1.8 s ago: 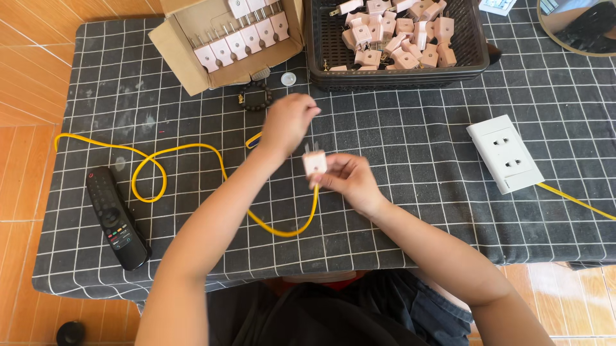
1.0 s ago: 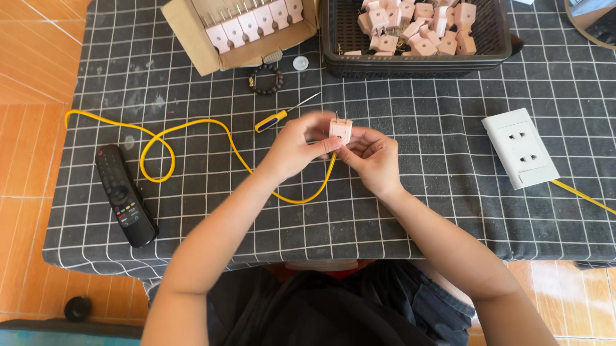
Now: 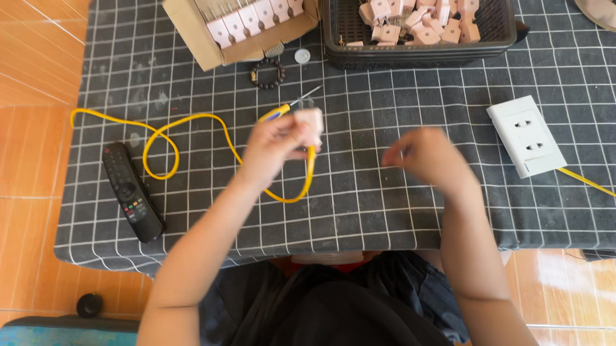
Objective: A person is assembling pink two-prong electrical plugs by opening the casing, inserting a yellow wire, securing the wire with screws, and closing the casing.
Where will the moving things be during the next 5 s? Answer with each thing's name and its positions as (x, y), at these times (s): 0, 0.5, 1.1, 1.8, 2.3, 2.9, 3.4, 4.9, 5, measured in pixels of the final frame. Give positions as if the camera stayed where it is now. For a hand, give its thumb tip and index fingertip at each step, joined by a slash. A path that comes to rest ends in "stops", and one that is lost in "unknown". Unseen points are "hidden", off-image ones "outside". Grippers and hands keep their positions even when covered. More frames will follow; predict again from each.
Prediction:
pink two-prong plug: (309, 126) (343, 140) (336, 129) (335, 127) (334, 126) (335, 124) (332, 121) (338, 130) (336, 130)
left hand: (308, 125)/(314, 119) (343, 142)/(349, 133) (338, 130)/(342, 122) (336, 129)/(346, 119) (334, 125)/(341, 116) (333, 128)/(338, 114) (328, 119)/(341, 117) (339, 131)/(337, 120) (336, 129)/(336, 120)
right hand: (392, 159)/(387, 156) (390, 191)/(393, 188) (345, 127)/(343, 129) (346, 123)/(341, 122) (343, 125)/(336, 126) (327, 137)/(332, 125) (337, 128)/(337, 123) (331, 144)/(344, 139) (328, 143)/(340, 137)

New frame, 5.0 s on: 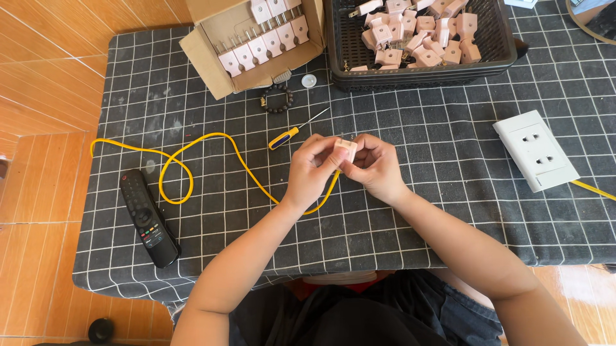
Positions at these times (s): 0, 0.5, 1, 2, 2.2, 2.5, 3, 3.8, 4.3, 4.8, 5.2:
pink two-prong plug: (345, 150) (354, 132) (374, 119) (366, 123) stops
yellow plug wire: (218, 134) (222, 136) (225, 134) (225, 135) (226, 135) stops
yellow-handled screwdriver: (294, 132) (294, 132) (319, 151) (317, 152) (320, 147) (319, 147) (317, 146) (317, 144) (316, 143) (318, 144) (318, 148)
left hand: (345, 149)/(344, 140) (300, 138)/(295, 117) (323, 157)/(323, 144) (313, 153)/(313, 151) (320, 149)/(319, 143) (320, 152)/(317, 139) (317, 147)/(319, 136) (314, 145)/(316, 129) (317, 149)/(317, 133) (317, 147)/(314, 136) (321, 154)/(323, 141)
right hand: (337, 163)/(348, 157) (347, 141)/(346, 136) (363, 129)/(371, 124) (357, 135)/(370, 127) (359, 133)/(372, 126) (360, 132)/(372, 124) stops

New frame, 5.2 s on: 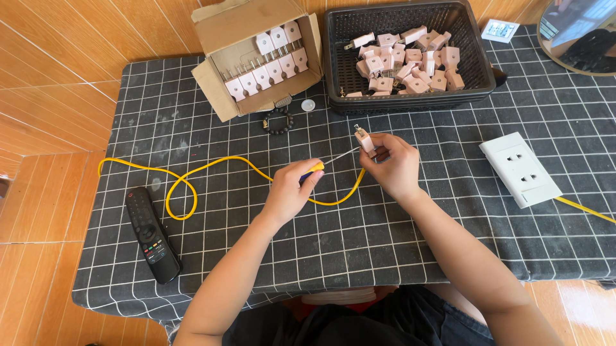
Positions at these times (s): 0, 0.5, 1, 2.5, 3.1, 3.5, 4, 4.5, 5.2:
pink two-prong plug: (365, 140) (370, 136) (390, 151) (319, 158) (329, 164) (333, 168) stops
yellow-handled screwdriver: (319, 166) (296, 153) (286, 155) stops
white power socket with yellow cord: (520, 169) (520, 169) (520, 169) (339, 175) stops
left hand: (321, 172)/(323, 160) (297, 157)/(296, 148) (355, 195)/(362, 174) (322, 171)/(311, 152) (335, 171)/(332, 161) (336, 178)/(331, 157) (339, 198)/(334, 150) (340, 199)/(333, 146) (339, 201)/(331, 144)
right hand: (361, 150)/(370, 143) (361, 146)/(368, 136) (397, 154)/(373, 140) (342, 202)/(337, 154) (337, 198)/(337, 154) (337, 196)/(336, 152) (344, 199)/(339, 155) stops

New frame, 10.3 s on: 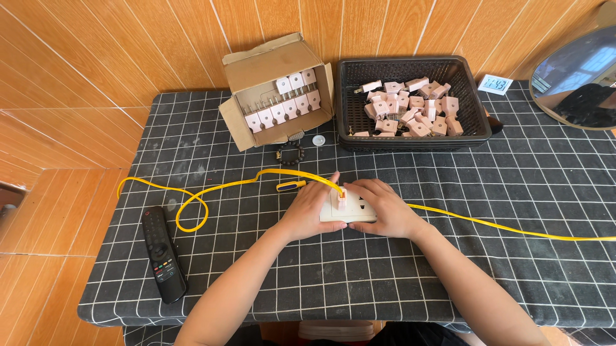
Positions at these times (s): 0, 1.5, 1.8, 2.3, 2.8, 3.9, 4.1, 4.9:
right hand: (351, 227)/(344, 186) (349, 227)/(344, 187) (351, 229)/(351, 173) (349, 228)/(355, 168) (349, 228)/(354, 169) (349, 228)/(346, 183) stops

